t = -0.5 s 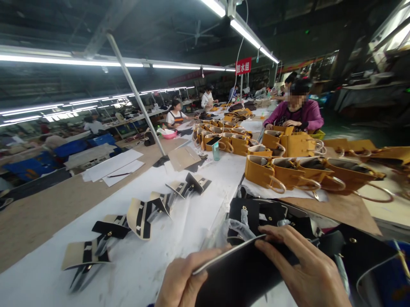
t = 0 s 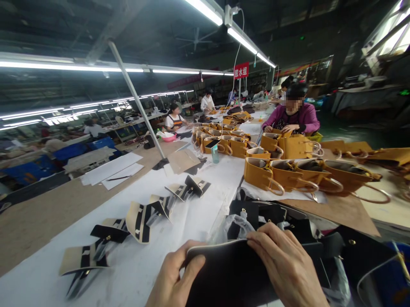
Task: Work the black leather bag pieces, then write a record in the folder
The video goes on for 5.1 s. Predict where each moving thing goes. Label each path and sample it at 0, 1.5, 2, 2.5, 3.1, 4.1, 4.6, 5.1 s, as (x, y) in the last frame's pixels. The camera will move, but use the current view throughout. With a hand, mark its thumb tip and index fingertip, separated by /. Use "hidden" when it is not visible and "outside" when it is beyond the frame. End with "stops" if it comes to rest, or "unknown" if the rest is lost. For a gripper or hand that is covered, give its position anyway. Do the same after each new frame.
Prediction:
black and beige leather bag panel: (229, 275) (270, 265) (271, 264) (276, 266) (272, 272) (264, 276) (249, 280) (252, 273)

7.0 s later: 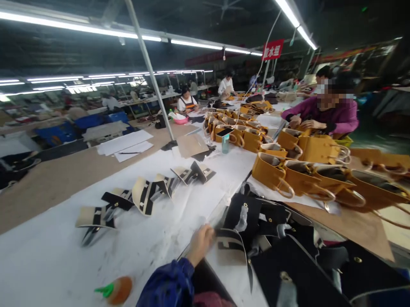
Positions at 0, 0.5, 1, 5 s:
left hand: (212, 230)/(213, 238) (201, 222)/(197, 208) (198, 211)/(203, 199) (179, 201)/(180, 205)

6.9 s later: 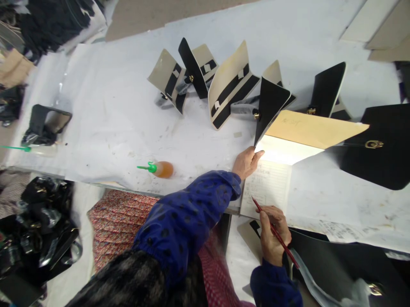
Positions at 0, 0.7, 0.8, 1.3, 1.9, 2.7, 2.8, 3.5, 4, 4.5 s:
red pencil: (276, 234) (274, 233) (273, 232) (273, 232) (282, 237) (268, 238) stops
right hand: (260, 215)/(261, 213) (260, 214)/(261, 213) (261, 214)/(262, 213) (260, 213)/(262, 212) (270, 217)/(273, 216) (256, 216)/(258, 215) (256, 215)/(258, 215) (258, 215)/(259, 216) stops

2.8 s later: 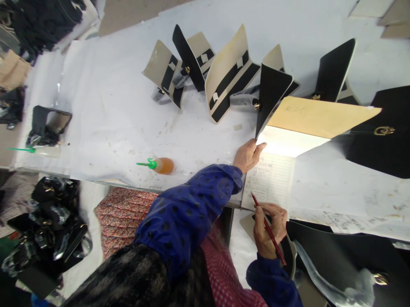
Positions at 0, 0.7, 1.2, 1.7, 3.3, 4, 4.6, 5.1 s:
red pencil: (269, 229) (270, 228) (270, 228) (271, 228) (278, 234) (286, 235) (286, 201) (302, 206)
right hand: (257, 208)/(259, 207) (259, 207)/(260, 209) (259, 208)/(261, 208) (260, 208)/(262, 208) (268, 214)/(272, 214) (282, 219)/(282, 209) (274, 190)/(287, 184) (301, 193)/(306, 180)

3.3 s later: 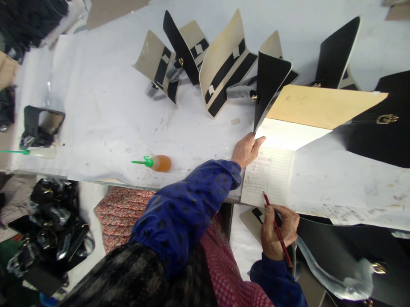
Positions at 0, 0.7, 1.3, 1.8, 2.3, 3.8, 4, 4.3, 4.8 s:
red pencil: (277, 229) (286, 229) (286, 195) (302, 200) (306, 230) (270, 221) (272, 221) (269, 221) (281, 226)
left hand: (265, 138)/(260, 141) (264, 137)/(258, 144) (262, 138)/(257, 136) (259, 137)/(255, 136) stops
right hand: (267, 209)/(271, 208) (282, 213)/(281, 203) (273, 184)/(286, 178) (301, 187)/(305, 173) (280, 195)/(283, 197) (250, 192)/(257, 198) (250, 192)/(257, 198) (250, 192)/(255, 198) (258, 196)/(265, 204)

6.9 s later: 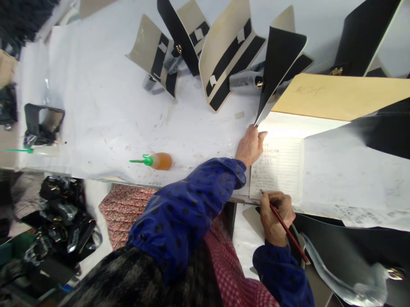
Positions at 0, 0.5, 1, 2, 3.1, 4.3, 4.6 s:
notebook with yellow cover: (285, 137) (285, 138) (286, 138) (287, 139) hidden (295, 138) (300, 137)
red pencil: (286, 228) (296, 230) (309, 245) (299, 234) (289, 228) (290, 171) (280, 168)
right hand: (261, 195)/(268, 201) (267, 195)/(276, 204) (272, 204)/(282, 214) (271, 201)/(277, 207) (265, 199)/(271, 202) (298, 159)/(299, 162) (307, 158)/(311, 144)

